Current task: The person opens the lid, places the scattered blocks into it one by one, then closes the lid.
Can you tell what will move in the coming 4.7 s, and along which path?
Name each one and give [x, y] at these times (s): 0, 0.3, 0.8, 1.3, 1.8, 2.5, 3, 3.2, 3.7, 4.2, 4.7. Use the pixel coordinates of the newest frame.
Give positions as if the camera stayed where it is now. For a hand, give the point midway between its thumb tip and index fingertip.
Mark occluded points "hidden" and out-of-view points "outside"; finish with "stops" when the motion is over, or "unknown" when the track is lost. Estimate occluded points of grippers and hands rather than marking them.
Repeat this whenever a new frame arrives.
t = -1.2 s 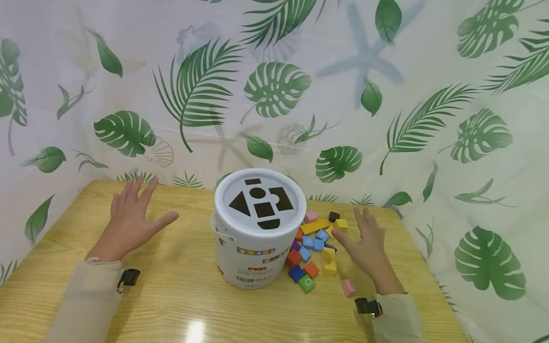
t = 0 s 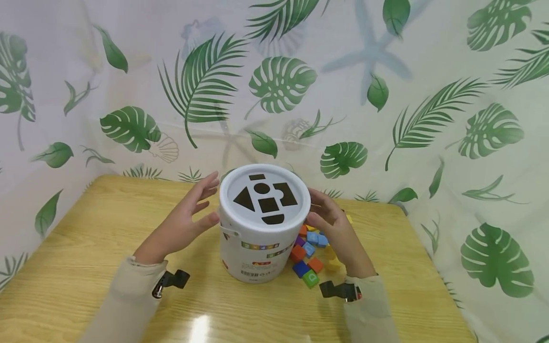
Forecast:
white toy bucket: [256, 242] [257, 242] [257, 241] [255, 240] [226, 234] [188, 235] stops
white shape-sorter lid: [264, 198] [264, 198] [264, 198] [261, 196] [229, 190] [187, 187] stops
left hand: [233, 190] [242, 194] [244, 195] [246, 196] [213, 192] [174, 189] [170, 192] [169, 188] [175, 190] [178, 194] [179, 196]
right hand: [311, 199] [311, 199] [310, 200] [308, 199] [280, 195] [242, 192] [237, 194] [240, 196] [238, 202] [229, 209] [229, 210]

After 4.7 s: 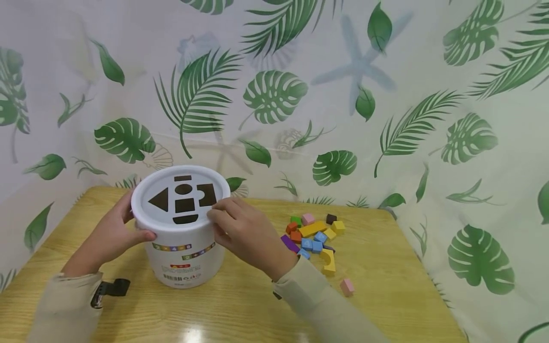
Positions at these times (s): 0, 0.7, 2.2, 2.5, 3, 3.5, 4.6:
right hand: [226, 217] [222, 220] [219, 221] [220, 222] [220, 222] [213, 223] [208, 222]

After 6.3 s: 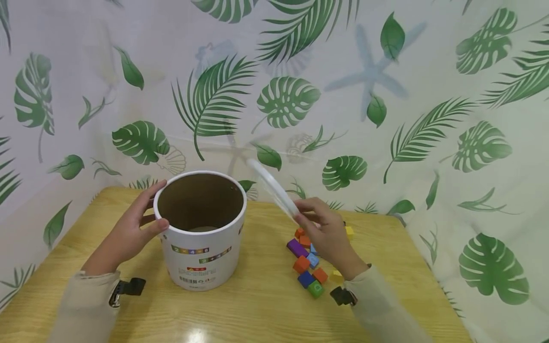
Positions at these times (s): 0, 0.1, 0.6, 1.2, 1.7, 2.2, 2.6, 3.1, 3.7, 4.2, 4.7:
white shape-sorter lid: [274, 188] [286, 195] [339, 212] [395, 231] [394, 242] [387, 248] stops
right hand: [300, 208] [311, 209] [364, 216] [418, 229] [421, 243] [414, 257] [411, 251] [375, 225] [340, 220] [332, 221] [320, 228]

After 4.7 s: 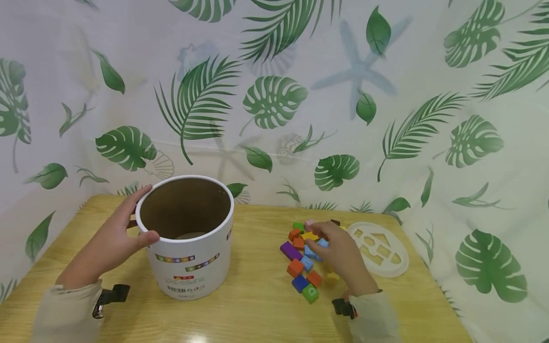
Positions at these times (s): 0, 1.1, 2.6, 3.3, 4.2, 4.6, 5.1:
orange-red cube block: [295, 269] [294, 269] [296, 237] [296, 230] [302, 226] stops
right hand: [312, 230] [304, 260] [307, 233] [309, 228] [313, 225] stops

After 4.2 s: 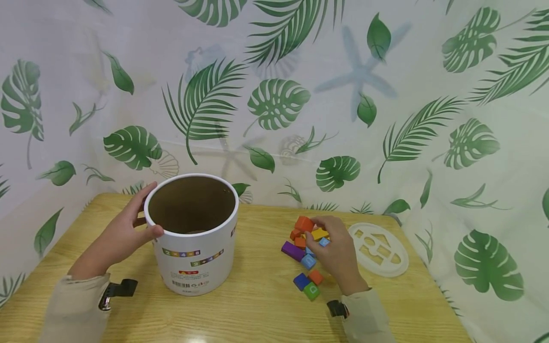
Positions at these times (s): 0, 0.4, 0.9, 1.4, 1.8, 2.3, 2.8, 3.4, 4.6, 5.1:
orange-red cube block: [305, 225] [304, 224] [302, 224] [296, 225] [291, 229] [272, 225] [239, 201] [190, 194] hidden hidden
right hand: [314, 224] [314, 223] [312, 222] [309, 224] [303, 226] [288, 221] [257, 200] [211, 192] [198, 215] [194, 200]

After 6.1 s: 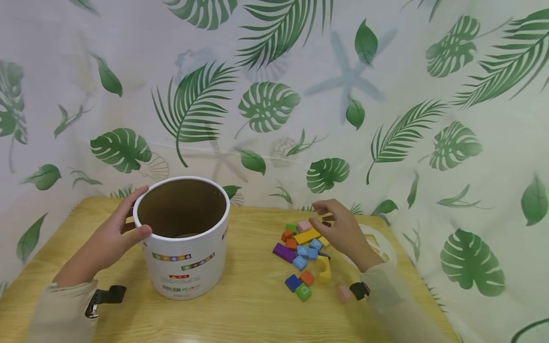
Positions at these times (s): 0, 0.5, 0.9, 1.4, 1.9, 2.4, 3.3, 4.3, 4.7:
light blue cube block: [312, 253] [312, 253] [312, 253] [312, 252] [316, 244] [315, 235] [314, 220] [262, 191] [223, 184]
right hand: [315, 210] [324, 243] [318, 248] [317, 249] [319, 242] [318, 232] [319, 217] [274, 192] [239, 185]

